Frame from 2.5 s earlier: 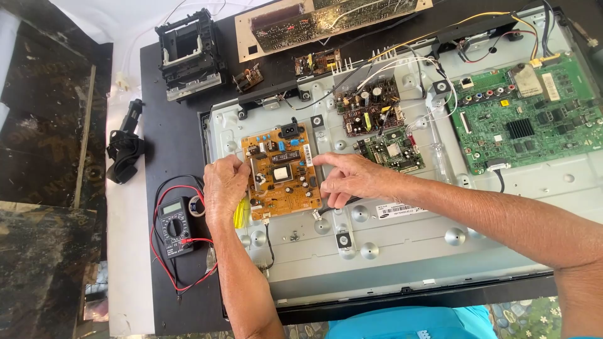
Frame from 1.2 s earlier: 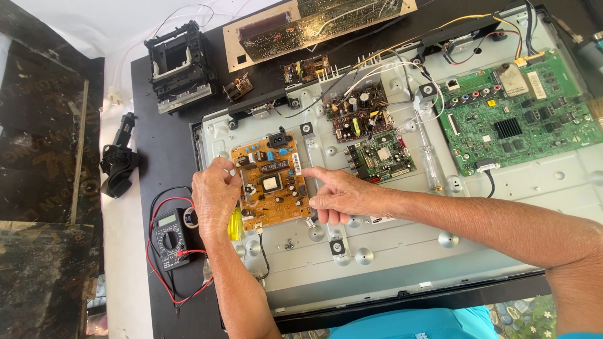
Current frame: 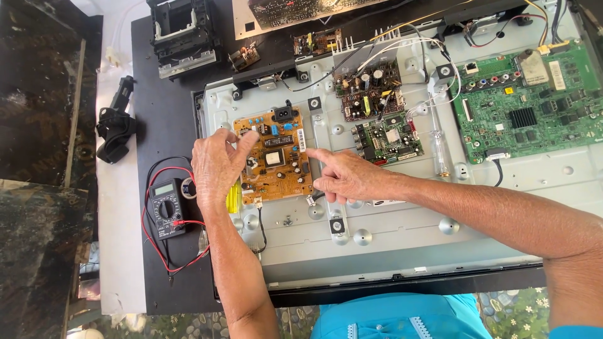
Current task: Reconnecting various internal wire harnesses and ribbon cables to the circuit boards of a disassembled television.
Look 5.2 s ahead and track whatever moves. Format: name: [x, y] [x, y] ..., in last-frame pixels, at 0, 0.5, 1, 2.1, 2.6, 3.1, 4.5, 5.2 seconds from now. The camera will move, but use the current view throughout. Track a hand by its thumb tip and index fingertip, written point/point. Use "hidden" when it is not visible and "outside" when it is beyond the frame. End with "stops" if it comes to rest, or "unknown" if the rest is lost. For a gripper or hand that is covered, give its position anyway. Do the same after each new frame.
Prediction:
long black cable harness with white plug: [312, 200] [312, 200] [312, 200] [312, 200] [312, 200] [312, 200] [313, 165] [312, 165]
left hand: [254, 129]/[240, 145] [258, 148]/[234, 143] stops
right hand: [318, 183]/[307, 154] [320, 185]/[307, 156] [322, 181]/[307, 156] [320, 176]/[305, 155] [319, 181]/[306, 155] [319, 183]/[306, 168] [329, 166]/[326, 164] [328, 169]/[324, 164]

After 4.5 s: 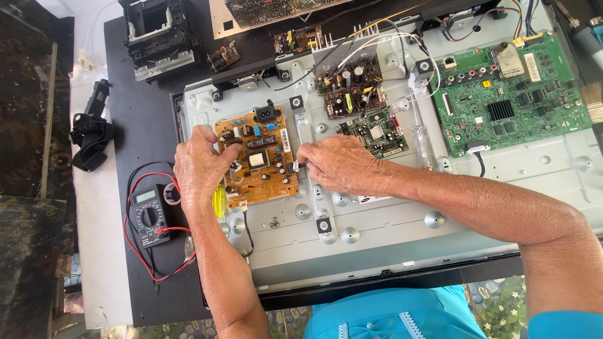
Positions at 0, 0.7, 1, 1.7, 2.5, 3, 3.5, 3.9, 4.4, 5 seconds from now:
right hand: [313, 166]/[310, 164] [312, 168]/[308, 164] [308, 168]/[306, 162] [298, 169]/[301, 165] [301, 169]/[302, 165] [300, 166]/[300, 160] [300, 166]/[300, 161] stops

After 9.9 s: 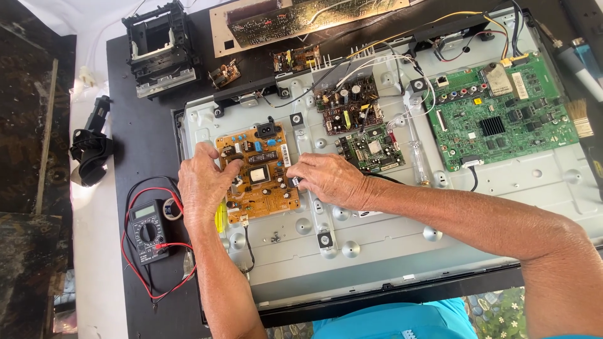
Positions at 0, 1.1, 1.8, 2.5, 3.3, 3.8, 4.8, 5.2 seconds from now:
left hand: [238, 165]/[217, 159] [239, 165]/[216, 160] [240, 165]/[217, 160] [239, 165]/[216, 159] [238, 164]/[217, 160] [261, 185]/[239, 168] [277, 198]/[278, 201] [280, 197]/[281, 200]

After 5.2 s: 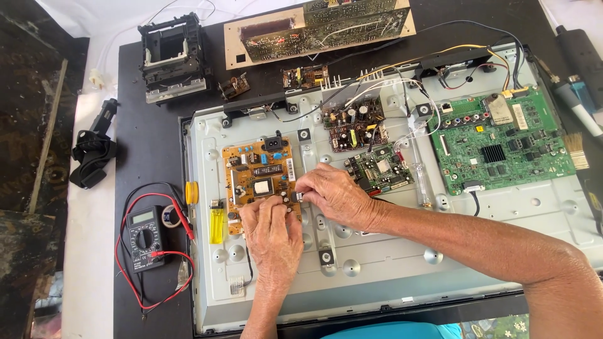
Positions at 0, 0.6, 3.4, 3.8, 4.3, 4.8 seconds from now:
right hand: [304, 196]/[303, 191] [301, 192]/[302, 192] outside [343, 273]/[331, 271] [235, 225]/[244, 225] [242, 227]/[246, 225]

